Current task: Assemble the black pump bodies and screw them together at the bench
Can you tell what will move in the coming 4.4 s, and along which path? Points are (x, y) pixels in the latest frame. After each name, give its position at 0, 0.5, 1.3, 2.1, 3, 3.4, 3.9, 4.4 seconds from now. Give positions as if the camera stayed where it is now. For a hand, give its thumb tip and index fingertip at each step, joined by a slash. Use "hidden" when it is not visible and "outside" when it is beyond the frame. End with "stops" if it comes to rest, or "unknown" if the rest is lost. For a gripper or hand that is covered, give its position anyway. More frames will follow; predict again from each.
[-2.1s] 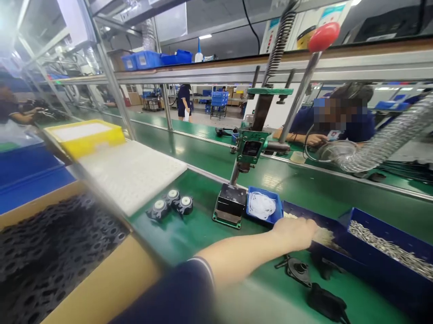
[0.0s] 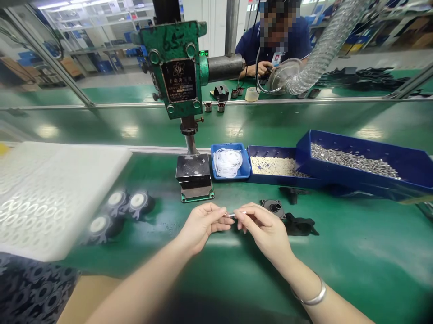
black pump cover: (273, 208) (273, 208) (273, 208) (273, 208) (264, 202) (226, 196) (232, 199) (232, 197)
small metal shaft pin: (231, 215) (231, 216) (232, 219) (233, 217) (258, 225) (237, 211) (240, 208) (240, 209)
small cream bushing: (226, 215) (228, 215) (230, 216) (230, 215) (259, 221) (235, 209) (237, 205) (238, 206)
left hand: (226, 208)/(224, 216) (229, 213)/(228, 213) (230, 216)/(227, 210) (230, 212)/(223, 204) (267, 211)/(259, 189) (219, 192)/(229, 185) (228, 199)/(233, 188) (234, 208)/(236, 191)
right hand: (238, 214)/(235, 218) (237, 216)/(235, 219) (239, 223)/(234, 218) (236, 220)/(236, 227) (260, 227)/(251, 223) (240, 215)/(234, 217) (243, 212)/(239, 217) (245, 214)/(242, 224)

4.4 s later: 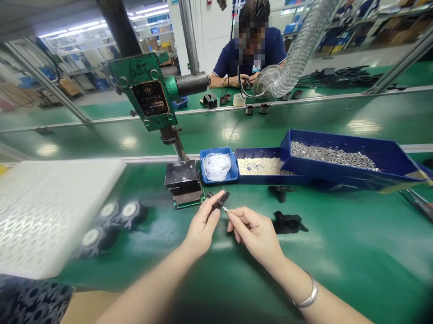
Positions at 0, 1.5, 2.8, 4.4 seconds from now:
black pump cover: (221, 200) (222, 223) (195, 219) (177, 160)
black pump body with white rotor: (133, 213) (133, 213) (192, 240) (181, 172)
small metal shaft pin: (226, 210) (219, 240) hidden hidden
left hand: (219, 210)/(222, 193) (215, 239)/(217, 211) (208, 257)/(187, 204) (188, 176)/(176, 155)
right hand: (230, 215)/(229, 224) (225, 215)/(217, 207) (183, 226)/(190, 222) unknown

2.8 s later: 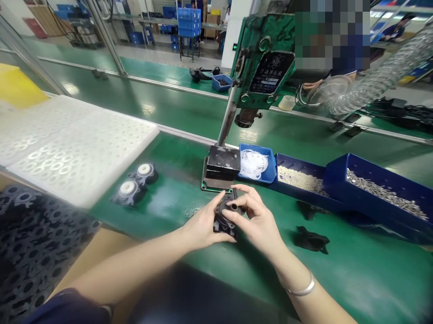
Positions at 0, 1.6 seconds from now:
black pump cover: (229, 206) (233, 145)
black pump body with white rotor: (224, 224) (231, 158)
left hand: (234, 243)/(223, 190) (245, 166)/(235, 140)

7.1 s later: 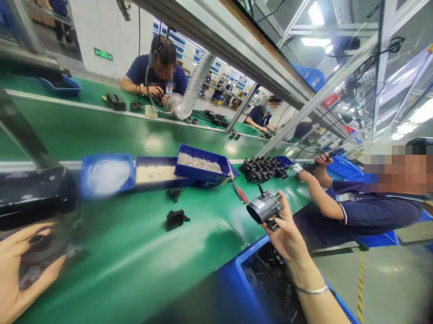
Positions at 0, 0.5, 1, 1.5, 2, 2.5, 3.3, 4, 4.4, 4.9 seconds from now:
black cylindrical pump housing with label: (265, 209) (258, 213) (217, 233) (186, 237) (172, 255) (142, 266) (121, 284) (125, 280) stops
right hand: (274, 216)/(280, 193) (272, 222)/(261, 203) (232, 246)/(231, 210) (251, 208)/(248, 201) (246, 203)/(248, 201) (246, 204)/(249, 207) (152, 252)/(152, 252) (130, 259)/(138, 264) (133, 257)/(140, 261) (132, 254)/(140, 259)

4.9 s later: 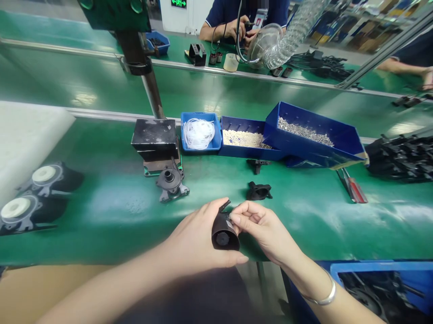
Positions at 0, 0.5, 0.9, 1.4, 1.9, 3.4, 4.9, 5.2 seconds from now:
black cylindrical pump housing with label: (225, 232) (225, 231) (226, 230) (226, 231) (226, 232) (218, 233) (217, 241) (219, 243)
left hand: (247, 262)/(226, 199) (247, 261)/(226, 199) (248, 258)/(226, 198) (248, 261)/(226, 199) (247, 261)/(226, 199) (236, 261)/(223, 201) (231, 255)/(224, 218) (229, 257)/(223, 218)
right hand: (233, 215)/(236, 221) (233, 216)/(231, 217) (232, 216)/(230, 220) (237, 217)/(232, 220) (236, 220)/(231, 215) (233, 225)/(228, 220) unknown

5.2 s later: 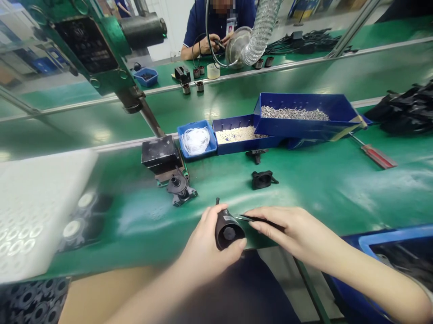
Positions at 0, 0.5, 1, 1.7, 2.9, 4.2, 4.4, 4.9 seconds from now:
black cylindrical pump housing with label: (229, 230) (232, 233) (236, 236) (235, 237) (232, 238) (231, 235) (230, 235) (228, 232)
black tweezers: (260, 221) (251, 217) (239, 216) (239, 216) (236, 215) hidden hidden hidden
left hand: (240, 241)/(229, 208) (243, 248)/(229, 209) (243, 252)/(226, 209) (244, 253)/(228, 209) (242, 252)/(223, 209) stops
right hand: (254, 224)/(241, 217) (243, 217)/(236, 222) (246, 217)/(243, 223) (246, 217)/(241, 223) (244, 218)/(241, 228) (253, 224)/(241, 219) (249, 225)/(239, 217) (246, 223)/(234, 211)

